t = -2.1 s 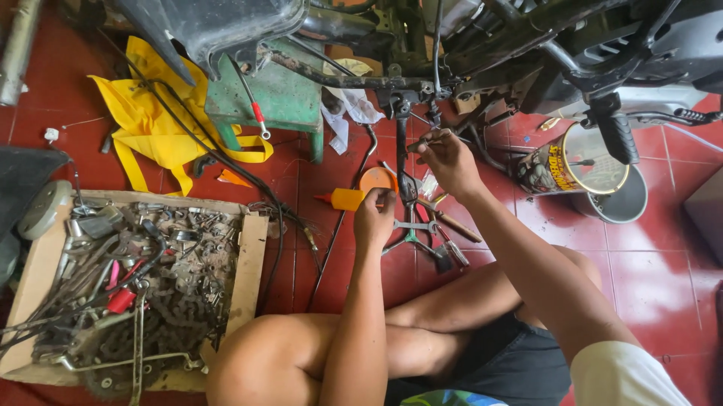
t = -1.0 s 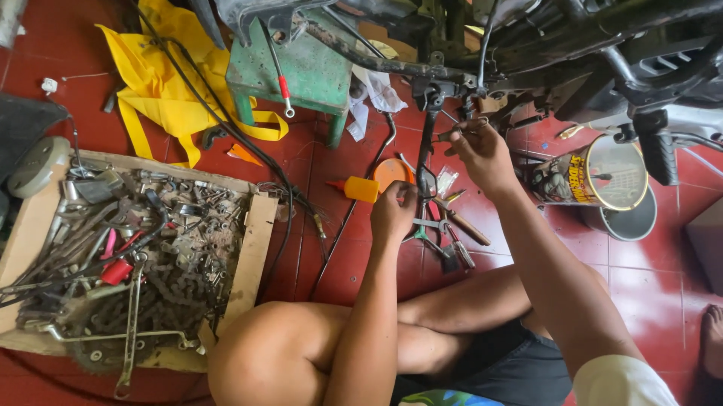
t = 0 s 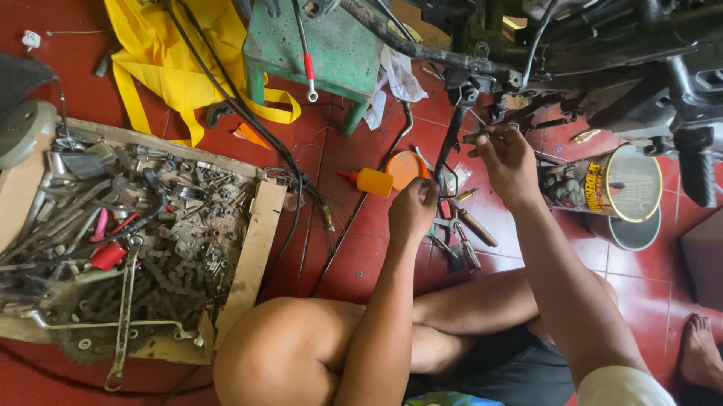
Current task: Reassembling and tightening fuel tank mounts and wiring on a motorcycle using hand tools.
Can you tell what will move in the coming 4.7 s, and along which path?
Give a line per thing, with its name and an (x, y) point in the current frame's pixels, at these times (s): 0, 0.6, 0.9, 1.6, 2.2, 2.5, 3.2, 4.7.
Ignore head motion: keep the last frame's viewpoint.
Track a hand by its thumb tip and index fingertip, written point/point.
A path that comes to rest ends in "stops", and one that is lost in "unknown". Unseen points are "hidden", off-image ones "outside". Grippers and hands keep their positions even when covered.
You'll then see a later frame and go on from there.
black motorcycle side stand: (448, 148) (450, 150) (450, 151) (453, 147) (450, 156) (444, 164) (460, 159) (460, 159)
left hand: (437, 187)/(434, 187) (439, 187)/(436, 187) (441, 187)/(437, 185) (444, 189)/(439, 187) (468, 198)/(458, 201) (442, 190)/(439, 181) (447, 158)/(448, 161) (429, 161)/(428, 167)
right hand: (481, 137)/(484, 131) (478, 141)/(483, 133) (482, 140)/(487, 133) (474, 130)/(486, 118) (472, 138)/(472, 134) (502, 138)/(500, 133) (502, 130)/(492, 123) (505, 120)/(496, 115)

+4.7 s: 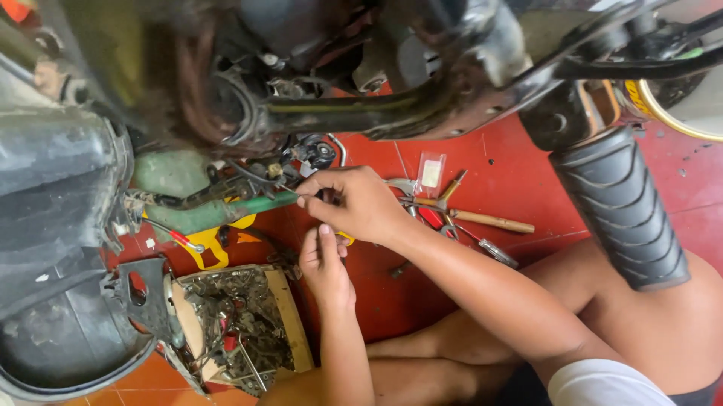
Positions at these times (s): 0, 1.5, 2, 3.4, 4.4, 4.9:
left hand: (324, 229)/(334, 229) (330, 228)/(314, 203) (329, 225)/(313, 202) (297, 356)/(301, 327) (382, 299)/(380, 277) (390, 247)/(388, 239)
right hand: (303, 203)/(298, 197) (283, 213)/(275, 205) (288, 212)/(282, 209) (451, 242)/(453, 218) (442, 261)/(443, 249) (440, 253)/(431, 233)

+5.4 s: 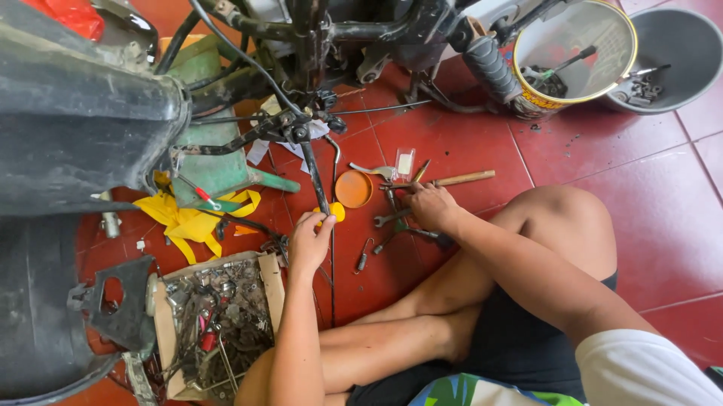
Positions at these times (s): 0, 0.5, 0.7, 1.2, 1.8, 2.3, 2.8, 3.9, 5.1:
black motorcycle side stand: (315, 177) (323, 174) (324, 172) (328, 174) stops
silver open-end wrench: (393, 217) (398, 187) (388, 187) (333, 141) (329, 135) (322, 131) (329, 133) (336, 148) (330, 156)
left hand: (333, 215)/(329, 220) (345, 214)/(346, 210) (349, 212)/(348, 208) (351, 208)/(350, 211) (360, 204)/(359, 205) (358, 204)/(358, 206) (359, 206)/(359, 205) (355, 208)/(356, 208) (353, 207)/(355, 209)
right hand: (412, 217)/(406, 205) (413, 214)/(412, 207) (393, 197)/(394, 188) (352, 145)/(349, 138) (344, 128)/(346, 121) (328, 121)/(338, 124) (332, 126)/(339, 126) (344, 148)/(339, 145) (333, 153)/(328, 164)

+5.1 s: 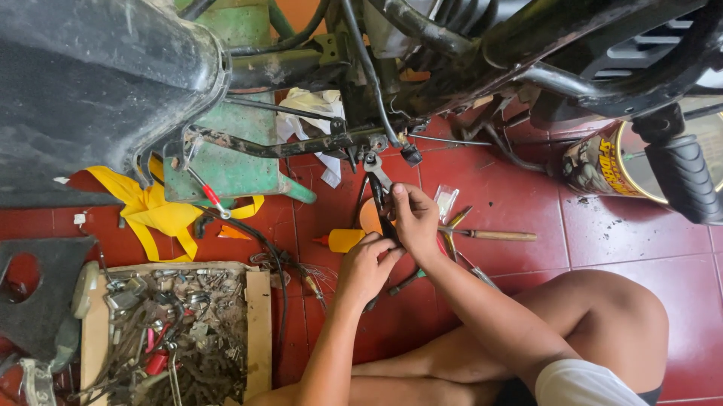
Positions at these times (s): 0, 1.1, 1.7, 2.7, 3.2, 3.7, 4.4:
black motorcycle side stand: (380, 203) (378, 206) (365, 195) (391, 207) (395, 209) (390, 208) (382, 208)
silver open-end wrench: (385, 183) (385, 183) (415, 171) (390, 181) (387, 176) stops
left hand: (400, 250)/(398, 251) (401, 249)/(393, 255) (377, 246)/(366, 261) (417, 248)/(417, 253) (418, 249)/(423, 254) (418, 247)/(413, 266) (402, 250)/(401, 268)
right hand: (398, 184)/(386, 195) (390, 173)/(385, 200) (411, 174)/(425, 202) (385, 180)/(404, 209) (381, 178)/(399, 207) (381, 176)/(400, 208) (376, 180)/(395, 214)

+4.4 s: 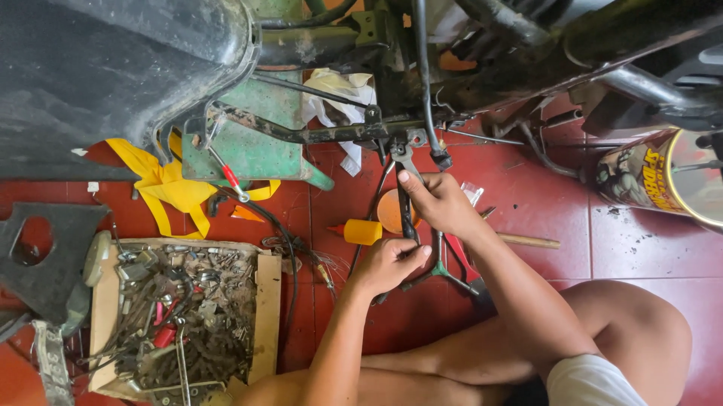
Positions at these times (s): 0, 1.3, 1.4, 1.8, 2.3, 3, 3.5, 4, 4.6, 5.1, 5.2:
black motorcycle side stand: (404, 203) (385, 198) (386, 195) (386, 201) (399, 203) (407, 200) (407, 200) (405, 196) (406, 197) (413, 198) (415, 197)
silver open-end wrench: (412, 171) (407, 173) (409, 173) (409, 181) (413, 195) (429, 218) (453, 184) (430, 173) (430, 179) (473, 228) (476, 233)
left hand: (423, 249)/(418, 267) (396, 248)/(375, 271) (397, 248)/(372, 269) (400, 246)/(377, 270) (420, 255)/(417, 250) (397, 235)/(403, 232) (412, 235)/(403, 225) (431, 250)/(419, 252) (430, 251)/(418, 250) (448, 261)/(426, 239) (443, 264)/(430, 238)
right hand: (402, 174)/(419, 212) (389, 187)/(409, 205) (389, 193)/(409, 207) (390, 199)/(407, 211) (402, 209)/(416, 228) (454, 206)/(437, 204) (447, 185)/(446, 202) (428, 173)/(424, 175) (423, 175)/(428, 197) (466, 228)/(467, 242) (468, 232)/(468, 241)

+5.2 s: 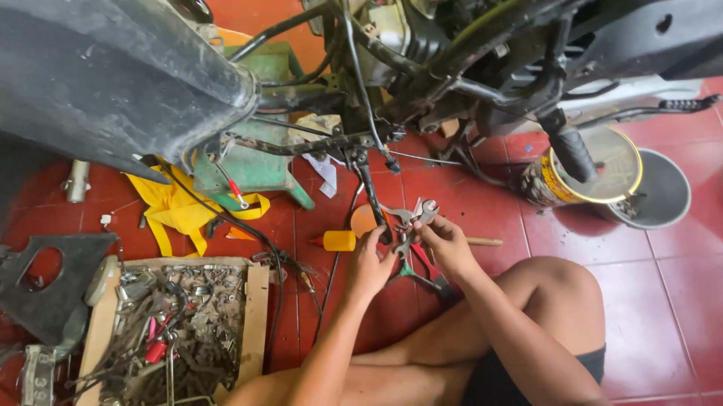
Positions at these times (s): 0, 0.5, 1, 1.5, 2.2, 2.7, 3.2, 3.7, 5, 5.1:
black motorcycle side stand: (372, 197) (376, 201) (370, 196) (370, 196) (367, 197) (369, 200) (369, 203) (369, 204) (360, 208) (358, 207)
silver open-end wrench: (421, 223) (420, 232) (397, 227) (386, 230) (414, 198) (441, 148) (443, 143) (439, 138) (395, 195) (400, 191)
left hand: (397, 248)/(386, 229) (396, 248)/(390, 238) (370, 232)/(373, 228) (371, 227)/(367, 224) (388, 241)/(384, 243) (388, 243)/(383, 244) (389, 244)/(387, 244) (388, 245)/(388, 244) (363, 240)/(372, 249) (363, 240)/(370, 248)
right hand: (415, 223)/(416, 231) (431, 223)/(438, 208) (410, 226)/(415, 215) (399, 230)/(398, 238) (409, 207)/(407, 206) (443, 151)/(445, 150) (444, 143)/(440, 141) (443, 139)/(438, 139) (393, 209)/(394, 210) (395, 201)/(391, 198)

